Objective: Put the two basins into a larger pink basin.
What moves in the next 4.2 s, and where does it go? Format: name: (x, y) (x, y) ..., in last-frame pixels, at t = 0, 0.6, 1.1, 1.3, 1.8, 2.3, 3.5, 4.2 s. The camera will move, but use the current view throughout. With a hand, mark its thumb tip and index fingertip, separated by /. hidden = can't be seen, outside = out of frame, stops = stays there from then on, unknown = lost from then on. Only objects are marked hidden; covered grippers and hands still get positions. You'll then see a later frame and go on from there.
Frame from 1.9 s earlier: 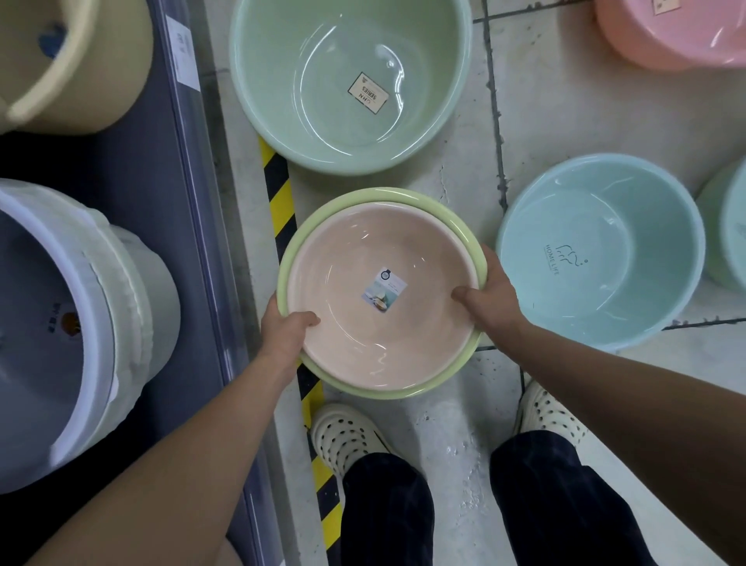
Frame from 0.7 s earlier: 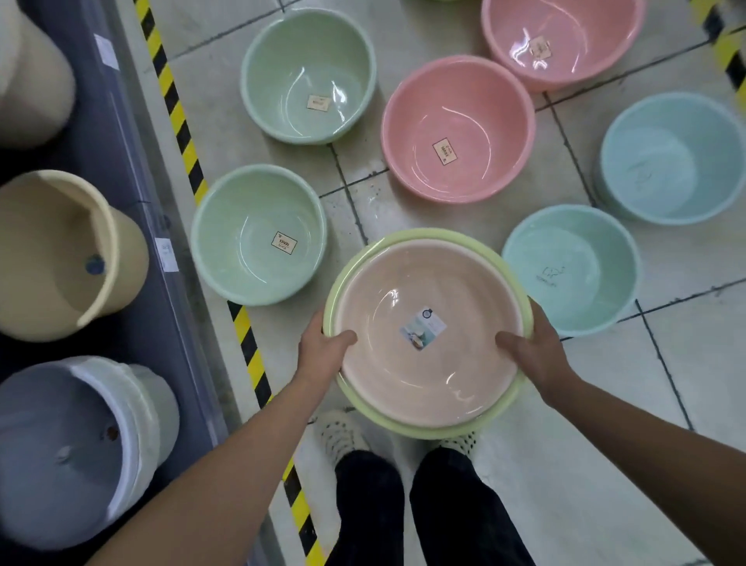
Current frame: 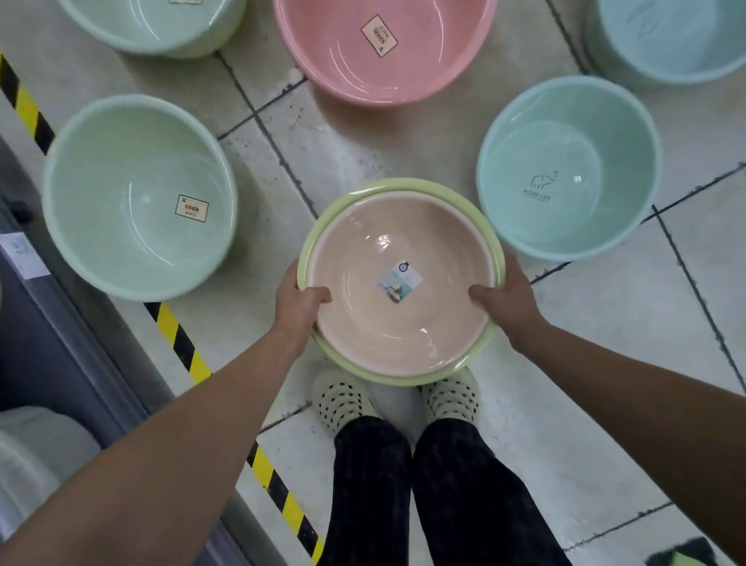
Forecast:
peach basin nested in lime green basin: (401, 281) (406, 281) (422, 297) (471, 303) outside outside (591, 153) (670, 92)
left hand: (329, 300)/(320, 261) (339, 294)/(327, 257) (344, 307)/(338, 265) (367, 297)/(358, 241) (636, 130)/(650, 2) (647, 52)/outside (528, 126)/(544, 85) (599, 38)/(583, 13)
right hand: (469, 294)/(488, 247) (471, 296)/(491, 257) (497, 318)/(512, 265) (586, 337)/(602, 268) outside outside (640, 197)/(667, 182) outside

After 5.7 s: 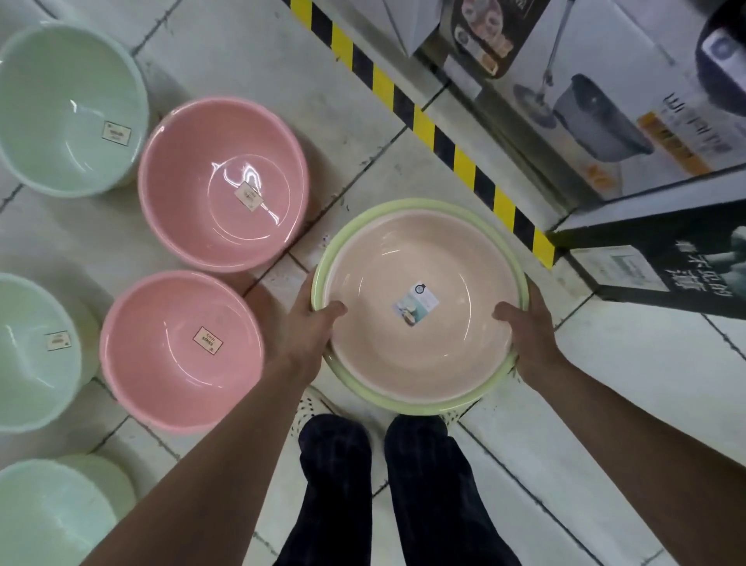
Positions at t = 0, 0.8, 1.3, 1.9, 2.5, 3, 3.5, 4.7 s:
peach basin nested in lime green basin: (420, 306) (406, 287) (408, 285) (300, 280) (18, 426) (5, 479) (98, 391) (153, 360)
left hand: (346, 312)/(329, 269) (350, 295)/(338, 262) (347, 294)/(341, 263) (216, 287)/(195, 255) outside outside (64, 449)/(43, 438) (133, 412)/(110, 410)
right hand: (494, 314)/(506, 275) (460, 302)/(475, 269) (463, 298)/(468, 263) (372, 259)/(387, 209) (74, 352)/(65, 261) (52, 410)/(3, 350) (124, 340)/(102, 303) (175, 312)/(150, 288)

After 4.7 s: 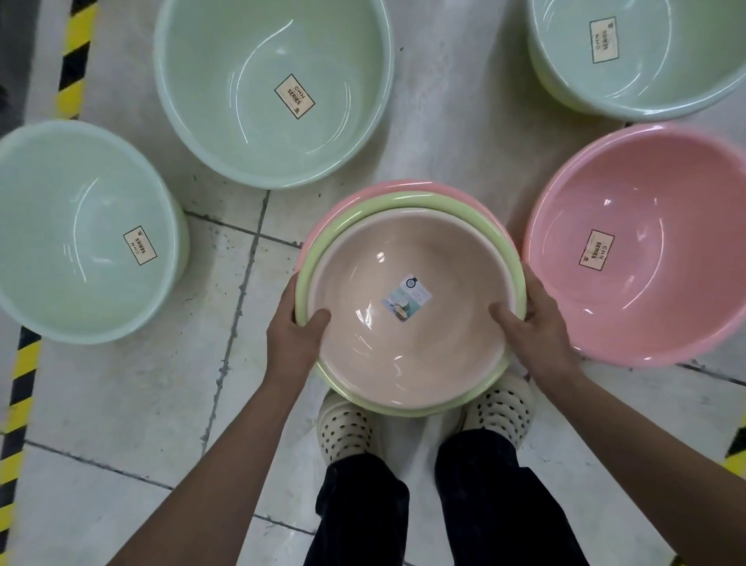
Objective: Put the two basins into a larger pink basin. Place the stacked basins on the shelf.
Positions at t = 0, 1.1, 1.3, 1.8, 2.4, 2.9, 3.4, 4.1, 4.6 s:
peach basin nested in lime green basin: (410, 303) (376, 315) (316, 341) outside outside outside outside (16, 222) (12, 214)
large pink basin: (408, 190) (371, 176) (316, 160) outside hidden hidden hidden outside outside
left hand: (324, 308)/(301, 269) (283, 330)/(264, 288) (205, 372)/(176, 322) outside outside outside outside outside outside
right hand: (492, 305)/(508, 256) (460, 299)/(482, 236) (414, 292)/(445, 201) unknown

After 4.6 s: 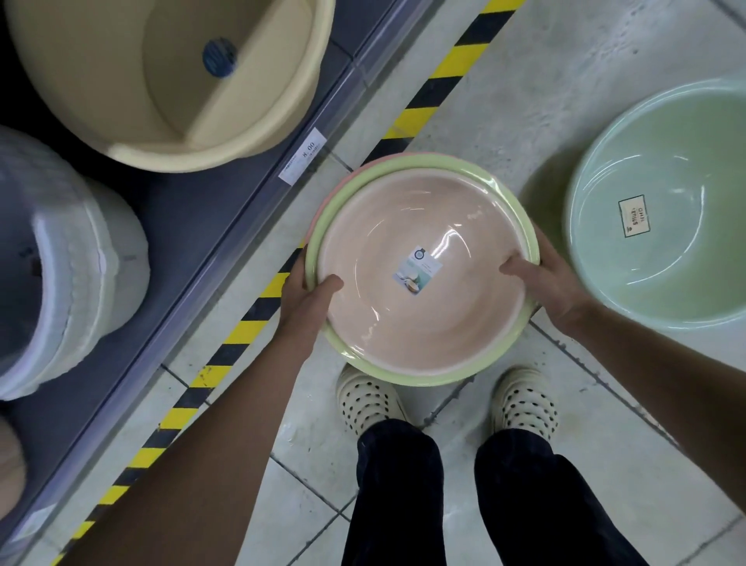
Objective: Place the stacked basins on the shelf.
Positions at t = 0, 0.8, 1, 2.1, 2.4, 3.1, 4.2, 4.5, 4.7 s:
peach basin nested in lime green basin: (422, 268) outside outside outside outside outside hidden hidden outside
large pink basin: (338, 189) outside hidden outside outside outside hidden hidden hidden
left hand: (339, 284)/(326, 250) (744, 168)/(738, 64) outside (721, 155)/(735, 112) (713, 159)/(715, 112) outside unknown
right hand: (501, 272)/(495, 226) outside unknown

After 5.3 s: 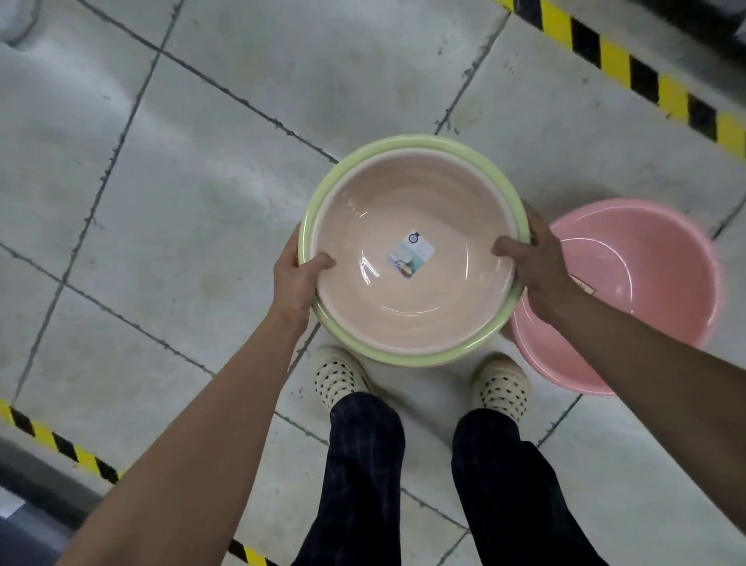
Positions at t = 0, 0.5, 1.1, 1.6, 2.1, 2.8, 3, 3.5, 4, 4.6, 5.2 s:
peach basin nested in lime green basin: (414, 250) (386, 241) (391, 240) (467, 264) (742, 346) (698, 333) (675, 327) (666, 326) (673, 330) outside hidden
large pink basin: hidden (382, 142) (379, 139) (499, 149) (713, 167) (670, 214) (662, 222) (734, 232) (563, 335) outside hidden
left hand: (332, 267)/(321, 225) (317, 260)/(309, 227) (321, 255)/(317, 230) (376, 254)/(371, 199) (663, 282)/(661, 211) (648, 284)/(656, 241) (628, 283)/(642, 242) (618, 284)/(597, 243) (638, 278)/(634, 239) outside unknown
right hand: (494, 255)/(499, 203) (451, 239)/(461, 193) (458, 234)/(462, 194) (563, 290)/(568, 242) outside (745, 397)/outside (718, 385)/(745, 355) (738, 366)/outside (723, 376)/(739, 355) outside unknown

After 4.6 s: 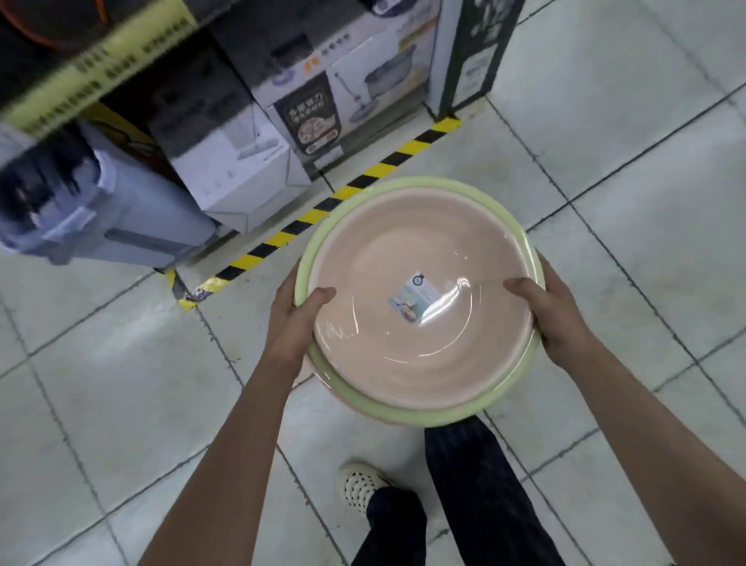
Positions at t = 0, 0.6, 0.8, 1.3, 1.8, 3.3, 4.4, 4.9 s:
peach basin nested in lime green basin: (420, 301) hidden hidden hidden hidden outside outside hidden
large pink basin: (356, 412) hidden hidden hidden hidden outside outside hidden

